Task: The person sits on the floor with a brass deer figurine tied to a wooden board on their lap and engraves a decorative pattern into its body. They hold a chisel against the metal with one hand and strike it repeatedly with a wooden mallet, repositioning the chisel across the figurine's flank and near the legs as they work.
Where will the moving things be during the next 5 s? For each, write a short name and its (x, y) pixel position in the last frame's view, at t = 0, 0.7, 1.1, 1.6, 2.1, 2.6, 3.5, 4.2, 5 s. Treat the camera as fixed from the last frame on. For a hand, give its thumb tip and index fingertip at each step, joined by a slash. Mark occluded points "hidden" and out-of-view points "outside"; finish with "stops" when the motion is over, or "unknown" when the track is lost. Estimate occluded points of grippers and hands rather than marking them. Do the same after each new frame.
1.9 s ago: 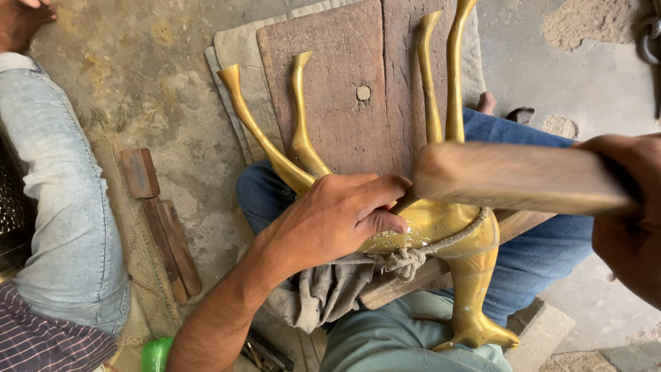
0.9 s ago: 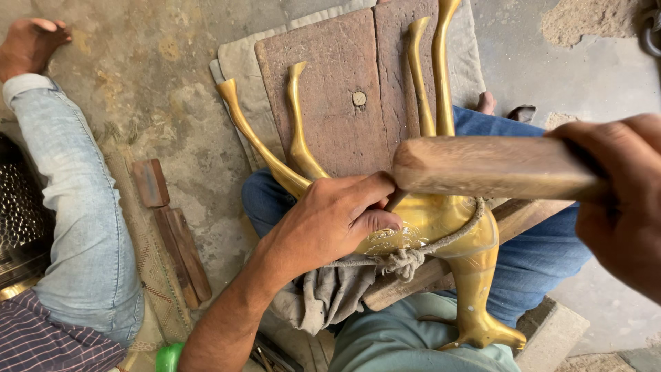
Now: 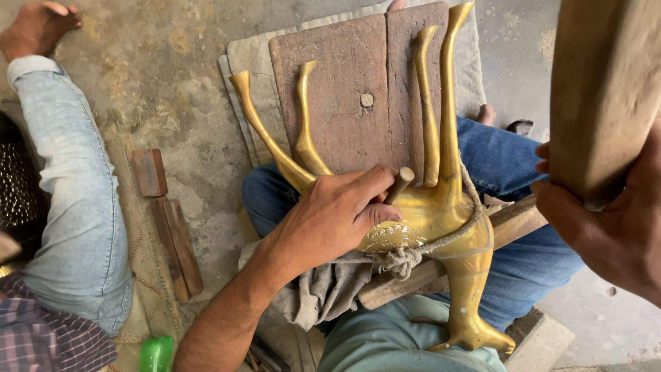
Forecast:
wooden mallet block: (604, 93) (501, 147) (584, 67) (501, 129) (486, 131) (538, 50) (507, 83) (529, 46) (492, 135)
small engraving chisel: (398, 187) (390, 187) (388, 179) (385, 180) (385, 181) (381, 176) (382, 180) (380, 181) (384, 188)
left hand: (402, 218)/(384, 188) (401, 213)/(384, 186) (400, 207)/(374, 186) (397, 208)/(375, 186) (398, 202)/(378, 184) (393, 201)/(371, 181) (397, 205)/(375, 186) (395, 205)/(373, 185) (397, 212)/(378, 187)
right hand: (543, 179)/(575, 120) (561, 163)/(550, 105) (544, 145)/(569, 84) (545, 126)/(519, 83) (556, 125)/(519, 91) (525, 129)/(542, 66) (547, 108)/(530, 65) (542, 122)/(562, 64) (556, 131)/(535, 84)

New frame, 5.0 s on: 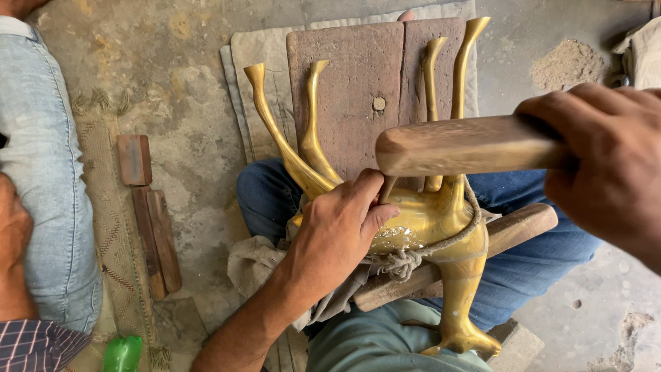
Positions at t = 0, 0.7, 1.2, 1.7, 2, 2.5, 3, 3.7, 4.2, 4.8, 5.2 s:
wooden mallet block: (491, 146) (506, 116) (564, 86) (540, 72) (508, 66) (577, 173) (553, 225) (570, 239) (581, 253) (650, 228) outside
small engraving chisel: (386, 189) (381, 194) (368, 184) (367, 183) (372, 178) (254, 204) (266, 248) (343, 218) (258, 159) (421, 187) (458, 195)
knotted grey rope: (402, 262) (402, 262) (402, 262) (402, 262) (402, 262) (402, 262) (402, 262) (393, 233) (356, 183) (365, 194) (365, 194)
left hand: (397, 214)/(380, 188) (395, 216)/(376, 193) (386, 207)/(360, 192) (381, 206)/(364, 188) (383, 201)/(362, 182) (274, 209)/(266, 202) (287, 255)/(278, 247) (351, 234)/(339, 221) (278, 165)/(261, 155) (430, 211)/(425, 168) (445, 210)/(467, 176)
right hand: (550, 146)/(534, 101) (547, 169)/(551, 111) (510, 173)/(543, 142) (502, 145)/(534, 109) (492, 147)/(517, 112) (534, 199)/(559, 185) (520, 222)/(526, 220) (530, 241)/(540, 230) (540, 259)/(544, 243) (579, 241)/(619, 216) (616, 224)/(645, 209)

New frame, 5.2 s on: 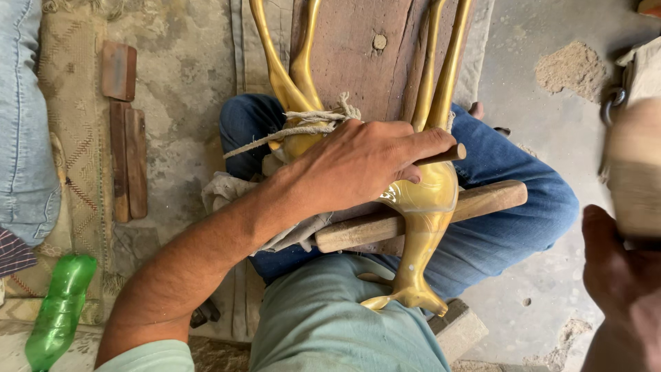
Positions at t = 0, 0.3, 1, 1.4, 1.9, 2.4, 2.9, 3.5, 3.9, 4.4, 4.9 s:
wooden mallet block: (635, 176) (624, 141) (417, 200) (401, 193) (449, 129) (475, 113) (522, 92) (524, 171) (538, 186) (542, 157) (403, 224)
small engraving chisel: (439, 156) (435, 155) hidden hidden hidden hidden (389, 146) (392, 145) (426, 168) (407, 160) (373, 183)
left hand: (423, 170)/(451, 138) (410, 155)/(441, 140) (375, 177)/(354, 168) (378, 176)/(354, 168) (387, 171)/(378, 167) (398, 169)/(379, 152) (399, 174)/(390, 145) (403, 175)/(398, 145) (412, 185)/(441, 151) (402, 178)/(415, 146) (378, 186)/(355, 178)
right hand: (579, 224)/(608, 211) (585, 181)/(598, 153) (498, 213)/(488, 160) (487, 182)/(460, 124) (531, 158)/(507, 99) (563, 134)/(552, 71) (538, 138)/(558, 91) (559, 200)/(572, 173) (525, 226)/(552, 199) (553, 199)/(589, 162) (510, 215)/(481, 169)

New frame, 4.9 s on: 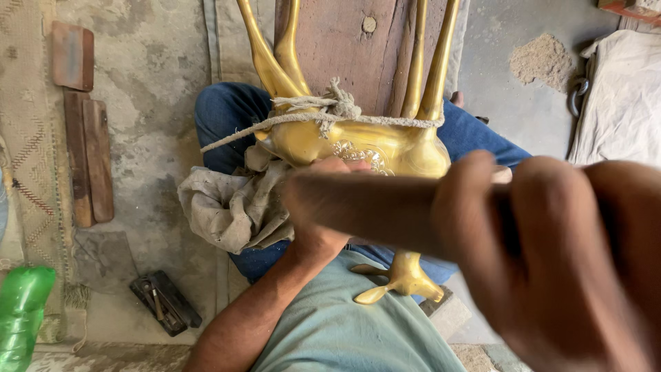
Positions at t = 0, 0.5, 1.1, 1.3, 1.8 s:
wooden mallet block: (403, 212) (380, 314) (436, 160) (439, 145) (463, 138)
small engraving chisel: (364, 172) (331, 197) hidden hidden hidden
left hand: (369, 176)/(346, 168) (365, 176)/(341, 178) (364, 176)/(362, 161) (377, 173)/(372, 157) (384, 174)/(383, 153)
right hand: (510, 197)/(486, 149) (492, 197)/(463, 152) (514, 176)/(505, 128) (542, 183)/(526, 128) (533, 163)/(542, 113)

